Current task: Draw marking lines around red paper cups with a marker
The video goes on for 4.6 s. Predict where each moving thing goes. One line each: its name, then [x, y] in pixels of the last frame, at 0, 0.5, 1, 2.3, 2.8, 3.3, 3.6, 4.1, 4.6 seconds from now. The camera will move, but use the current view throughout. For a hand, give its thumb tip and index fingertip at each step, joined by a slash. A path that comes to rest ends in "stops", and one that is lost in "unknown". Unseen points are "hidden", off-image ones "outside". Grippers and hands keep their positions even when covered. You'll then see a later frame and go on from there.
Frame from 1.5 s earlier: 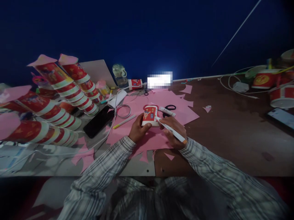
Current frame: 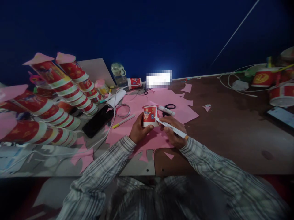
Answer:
red paper cup with pink cone top: [150, 116] [150, 116] [150, 116] [158, 124] stops
white marker with orange end: [172, 128] [174, 128] [175, 127] [177, 120] [168, 126] [168, 126] [173, 120] [168, 122] [168, 122]
left hand: [155, 125]/[148, 113] [156, 126]/[149, 112] [155, 126]/[148, 112] [159, 132]/[159, 120] [157, 131]/[160, 122] [157, 132]/[159, 125] [158, 133]/[159, 127] [158, 134]/[159, 130] [158, 134]/[160, 127]
right hand: [165, 128]/[159, 120] [167, 127]/[161, 118] [168, 125]/[162, 118] [164, 131]/[168, 108] [154, 129]/[155, 114] [154, 130]/[156, 112] [162, 127]/[163, 109] [156, 129]/[155, 113] [156, 130]/[155, 113]

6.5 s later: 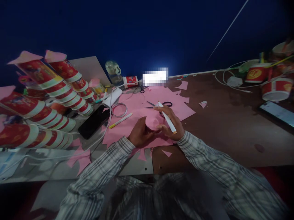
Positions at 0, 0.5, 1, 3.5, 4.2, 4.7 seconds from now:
red paper cup with pink cone top: [153, 122] [153, 122] [154, 122] [10, 117] outside outside
right hand: [156, 128]/[155, 109] [154, 128]/[152, 111] [159, 129]/[155, 109] [162, 120]/[165, 106] [161, 122]/[161, 107] [161, 122]/[161, 107]

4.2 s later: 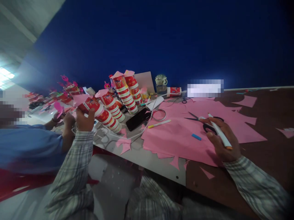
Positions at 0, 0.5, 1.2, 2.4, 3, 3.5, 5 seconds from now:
red paper cup with pink cone top: [87, 105] [98, 108] stops
red paper cup: [174, 92] [174, 92] [178, 88] [195, 128] [192, 128] [189, 128] [182, 121]
white marker with orange end: [220, 132] [220, 131] [222, 130] [221, 130] [212, 132] [209, 134] [204, 133]
left hand: [93, 110]/[87, 108] [109, 125]/[97, 116] [178, 87]/[177, 86] [191, 127]/[191, 122] [192, 132]/[192, 123] [190, 132]/[190, 123] [186, 126]/[178, 112]
right hand: [205, 132]/[209, 118] [206, 132]/[208, 118] [206, 131]/[208, 116] [208, 129]/[212, 115] [199, 133]/[200, 119] [196, 133]/[197, 120] [202, 132]/[200, 121]

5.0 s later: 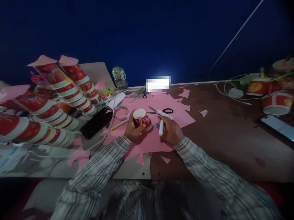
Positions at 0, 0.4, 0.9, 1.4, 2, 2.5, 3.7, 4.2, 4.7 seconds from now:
white marker with orange end: [161, 127] [175, 126] [176, 158] [181, 164] hidden hidden [158, 161] [156, 156] [162, 129]
blue marker cap: [158, 125] [162, 119] [153, 122] [143, 126] [149, 130] [139, 124] [146, 131] [148, 132] [159, 114]
left hand: [146, 124]/[139, 110] [149, 131]/[138, 111] [152, 134]/[155, 134] [142, 128]/[145, 123] [145, 131]/[149, 127] [140, 127]/[139, 122] [144, 132]/[144, 126] [148, 140]/[145, 126] [124, 118]/[126, 116]
right hand: [160, 126]/[157, 117] [162, 122]/[165, 112] [157, 136]/[156, 125] [168, 138]/[159, 130] [166, 140]/[160, 127] [165, 150]/[155, 132] [155, 153]/[146, 143] [153, 149]/[145, 146] [157, 125]/[154, 117]

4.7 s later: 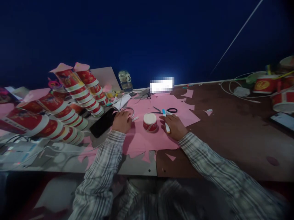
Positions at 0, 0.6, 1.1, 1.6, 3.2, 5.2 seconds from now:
white marker with orange end: [166, 124] [156, 119] stops
blue marker cap: [164, 112] [155, 114] stops
white marker with yellow end: [134, 120] [132, 117] [167, 131] [175, 131] hidden [165, 127]
left hand: [130, 117]/[132, 115] [131, 117]/[132, 116] [164, 135]/[173, 132] [167, 140]/[170, 144] [159, 140]/[155, 157] unknown
right hand: [162, 124]/[159, 116] [163, 120]/[158, 114] [162, 135]/[155, 131] [165, 134]/[159, 140] unknown

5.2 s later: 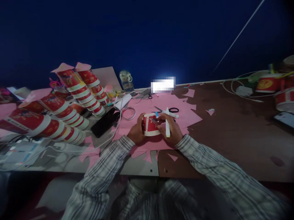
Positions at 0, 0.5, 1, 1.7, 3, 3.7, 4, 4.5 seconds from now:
white marker with yellow end: [167, 127] [172, 133] [170, 132] [170, 134] [172, 128] [172, 133] stops
right hand: [158, 126]/[159, 114] [165, 133]/[158, 123] [163, 129]/[159, 123] [162, 131]/[158, 127] [165, 124]/[162, 120] [164, 131]/[161, 126] stops

